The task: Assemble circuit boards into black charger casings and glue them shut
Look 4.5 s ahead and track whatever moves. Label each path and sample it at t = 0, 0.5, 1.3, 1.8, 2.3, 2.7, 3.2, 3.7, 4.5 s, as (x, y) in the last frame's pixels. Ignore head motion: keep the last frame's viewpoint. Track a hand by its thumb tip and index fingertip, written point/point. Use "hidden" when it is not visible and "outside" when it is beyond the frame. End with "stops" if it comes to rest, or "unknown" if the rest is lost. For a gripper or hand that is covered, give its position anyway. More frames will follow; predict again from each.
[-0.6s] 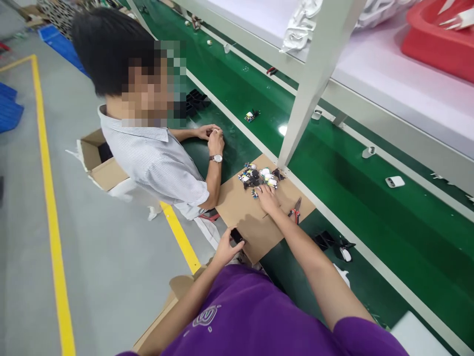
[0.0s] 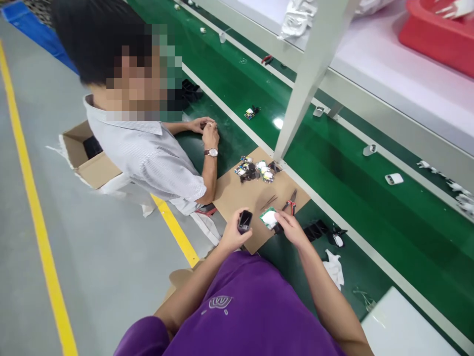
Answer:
black charger casing: (244, 222) (335, 263) (354, 280) (339, 334) (316, 330) (329, 303) (386, 323) outside outside
circuit board with black plug cap: (270, 219) (352, 279) (386, 298) (359, 327) (333, 329) (352, 309) (401, 326) outside outside
left hand: (251, 230)/(250, 211) (346, 296)/(359, 257) (380, 302)/(362, 290) (355, 300)/(354, 334) (333, 350)/(331, 326) (349, 319)/(348, 304) (389, 336)/(397, 310) outside/(406, 355) outside
right hand: (274, 213)/(265, 211) (364, 274)/(338, 268) (388, 321)/(383, 285) outside/(349, 301) (335, 351)/(328, 307) (370, 342)/(356, 303) (411, 342)/(397, 317) outside outside

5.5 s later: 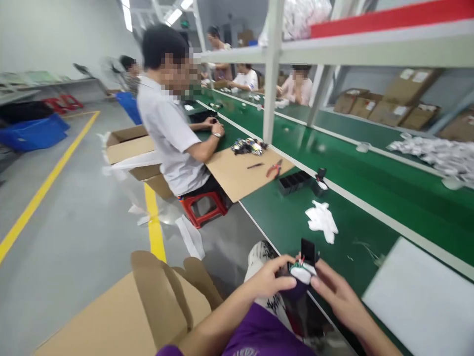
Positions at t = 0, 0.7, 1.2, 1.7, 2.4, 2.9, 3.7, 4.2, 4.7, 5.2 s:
black charger casing: (293, 284) outside outside outside outside outside (471, 326) outside outside outside
circuit board with black plug cap: (302, 272) outside outside outside outside outside outside outside outside outside
left hand: (300, 285)/(301, 268) outside outside outside outside outside outside outside outside outside
right hand: (311, 279)/(303, 259) outside unknown

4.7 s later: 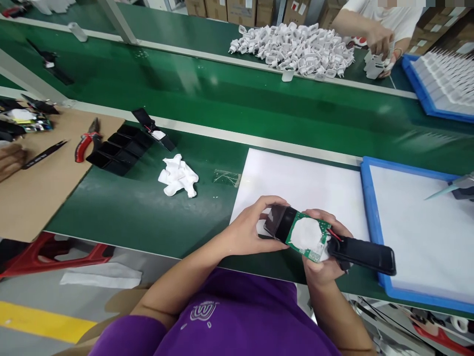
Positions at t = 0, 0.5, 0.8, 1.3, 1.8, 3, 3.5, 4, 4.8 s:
black charger casing: (279, 222) (277, 224) (277, 223) (277, 223) (276, 223) (276, 224) (275, 218) (305, 199) (291, 201)
circuit board with black plug cap: (308, 236) (301, 237) (301, 236) (295, 234) (294, 234) (294, 235) (321, 246) hidden hidden
left hand: (288, 250)/(289, 207) (288, 253)/(291, 209) (289, 253)/(291, 209) (288, 253)/(292, 209) (288, 253)/(291, 209) (287, 251)/(291, 210) (284, 244)/(282, 196) (311, 245)/(335, 156) (308, 244)/(351, 170)
right hand: (305, 265)/(324, 220) (296, 268)/(319, 220) (296, 264)/(319, 221) (288, 258)/(312, 219) (286, 256)/(309, 218) (286, 259)/(304, 219) (312, 275)/(345, 227) unknown

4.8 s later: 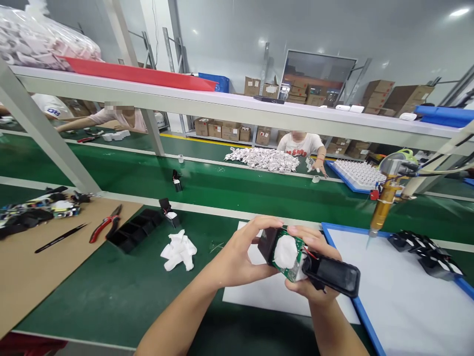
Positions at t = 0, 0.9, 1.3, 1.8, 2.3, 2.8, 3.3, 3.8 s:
black charger casing: (269, 244) (268, 245) (269, 245) (269, 247) (269, 247) (270, 247) (267, 239) (261, 229)
circuit board with black plug cap: (288, 253) (285, 252) (286, 253) (287, 254) (286, 254) (284, 253) (277, 241) (272, 228)
left hand: (282, 271)/(284, 227) (280, 270)/(283, 229) (281, 270)/(283, 228) (282, 272)/(286, 231) (281, 271)/(286, 231) (280, 271)/(285, 231) (277, 260)/(279, 223) (271, 244)/(274, 215)
right hand: (285, 288)/(306, 242) (283, 280)/(303, 241) (283, 279)/(301, 240) (286, 282)/(304, 240) (282, 281)/(303, 240) (278, 280)/(301, 241) (273, 261)/(280, 225) (271, 238)/(276, 215)

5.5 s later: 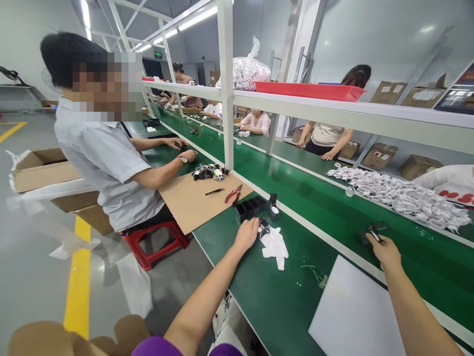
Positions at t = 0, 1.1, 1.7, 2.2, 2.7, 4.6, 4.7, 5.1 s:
black charger casing: (263, 228) (256, 239) (259, 260) (257, 256) (261, 235) (260, 227) stops
circuit board with black plug cap: (261, 228) (257, 239) (260, 260) (258, 253) (262, 233) (261, 223) stops
black charger with open plug cap: (374, 234) (311, 264) (312, 254) (311, 255) (301, 241) stops
circuit board with black plug cap: hidden hidden hidden hidden hidden (237, 203) (251, 226) (307, 290)
left hand: (257, 220)/(261, 222) (263, 246)/(255, 221) (261, 266)/(266, 240) (260, 263)/(262, 241) (263, 245)/(261, 220) (240, 208)/(239, 195) (255, 236)/(253, 215) (303, 277)/(310, 269)
right hand: (363, 229)/(370, 233) (304, 270)/(308, 257) (313, 265)/(313, 250) (314, 267)/(313, 254) (319, 270)/(316, 262) unknown

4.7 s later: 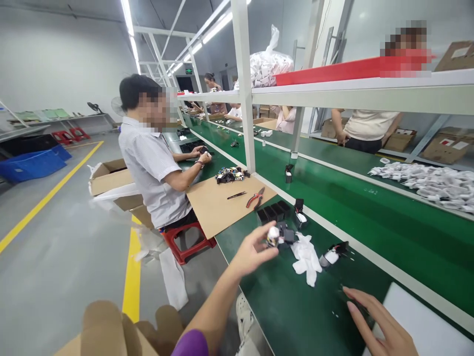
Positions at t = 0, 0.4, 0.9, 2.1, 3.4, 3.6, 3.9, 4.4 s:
circuit board with black plug cap: (273, 235) (349, 331) (350, 321) (389, 290) outside outside outside outside
left hand: (278, 248)/(276, 222) (342, 313)/(352, 300) (344, 292)/(366, 323) (298, 201)/(293, 194) outside outside outside outside

